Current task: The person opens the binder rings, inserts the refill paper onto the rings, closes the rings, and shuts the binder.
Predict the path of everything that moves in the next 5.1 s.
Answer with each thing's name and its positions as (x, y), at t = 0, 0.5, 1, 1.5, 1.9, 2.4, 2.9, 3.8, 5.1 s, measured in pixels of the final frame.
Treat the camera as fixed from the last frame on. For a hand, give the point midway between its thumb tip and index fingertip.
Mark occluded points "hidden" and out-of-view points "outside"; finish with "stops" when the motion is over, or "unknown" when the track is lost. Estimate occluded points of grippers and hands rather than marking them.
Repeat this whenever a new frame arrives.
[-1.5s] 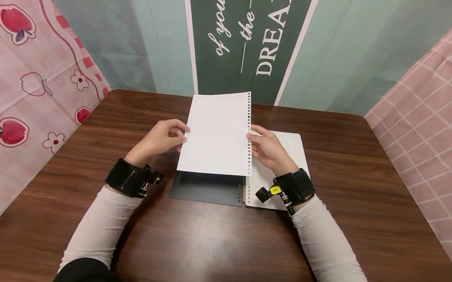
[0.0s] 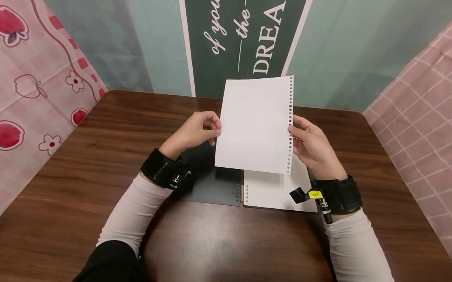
white hole-punched refill paper: (256, 125) (269, 122) (294, 112) (303, 107) (298, 108) (291, 112) (288, 111) (293, 104) (286, 114)
left hand: (224, 131) (237, 130) (258, 125) (264, 123) (262, 124) (261, 126) (265, 115) (290, 122) (282, 115)
right hand: (292, 119) (309, 116) (340, 107) unknown

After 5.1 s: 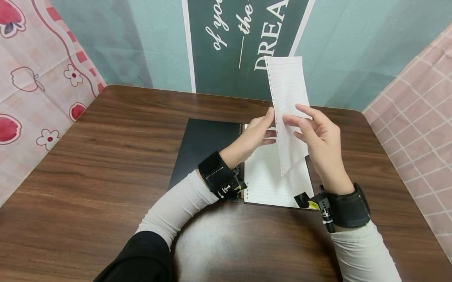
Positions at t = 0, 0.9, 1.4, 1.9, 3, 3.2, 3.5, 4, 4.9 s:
white hole-punched refill paper: (289, 111) (286, 131) (291, 130) (294, 135) (294, 148) (291, 146) (290, 153) (289, 153) (285, 154)
left hand: (285, 112) (284, 119) (288, 122) (288, 125) (259, 137) (258, 141) (258, 145) (258, 145) (255, 147)
right hand: (303, 111) (328, 111) (330, 119) (328, 122) (338, 142) (333, 148) (329, 154) stops

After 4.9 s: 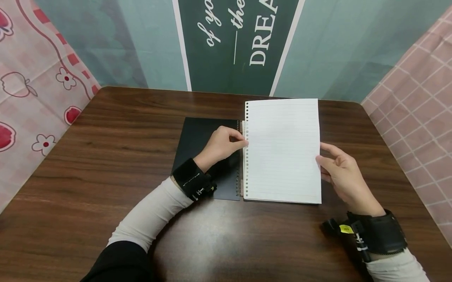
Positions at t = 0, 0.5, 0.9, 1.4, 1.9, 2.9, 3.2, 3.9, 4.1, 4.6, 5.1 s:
white hole-punched refill paper: (282, 150) (282, 151) (280, 153) (278, 154) (278, 156) (276, 160) stops
left hand: (252, 144) (252, 144) (251, 146) (249, 149) (250, 152) (248, 158) (246, 159) (249, 143) (256, 125) (255, 130) (256, 134)
right hand: (324, 149) (323, 150) (321, 150) (318, 152) (318, 153) (312, 153) (316, 151) (296, 164) (299, 169) stops

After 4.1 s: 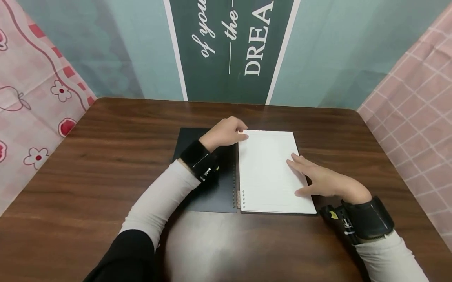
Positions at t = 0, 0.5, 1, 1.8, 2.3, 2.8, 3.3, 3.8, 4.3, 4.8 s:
left hand: (251, 134) (251, 139) (251, 143) (250, 203) (251, 205) (232, 193) stops
right hand: (296, 178) (296, 179) (294, 179) (293, 178) (293, 178) (272, 185) (251, 195) (251, 193) (248, 193) (246, 192)

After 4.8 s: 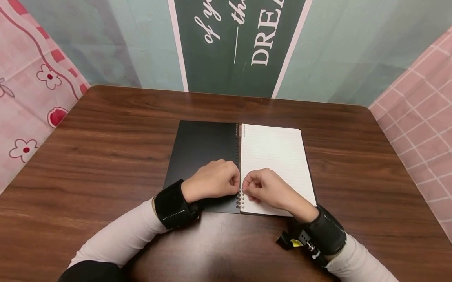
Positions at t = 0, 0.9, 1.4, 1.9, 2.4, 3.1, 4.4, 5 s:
left hand: (236, 191) (235, 211) (236, 210) (240, 151) (245, 123) (241, 127) (241, 128) (240, 135)
right hand: (252, 193) (252, 213) (253, 208) (260, 148) (255, 120) (251, 130) (247, 127) (252, 137)

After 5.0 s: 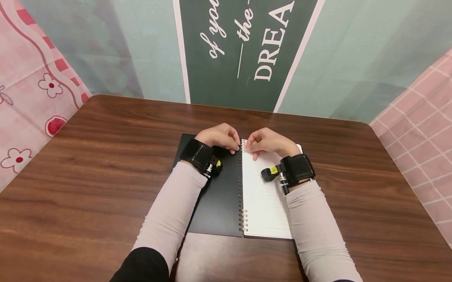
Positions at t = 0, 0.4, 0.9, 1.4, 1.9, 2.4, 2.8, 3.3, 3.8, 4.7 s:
left hand: (242, 148) (242, 150) (243, 150) (242, 150) (241, 152) (240, 152) (240, 155) (242, 148) (216, 170) (179, 210)
right hand: (254, 150) (252, 152) (251, 152) (251, 151) (252, 150) (250, 152) (252, 152) (255, 146) (265, 140) (296, 147)

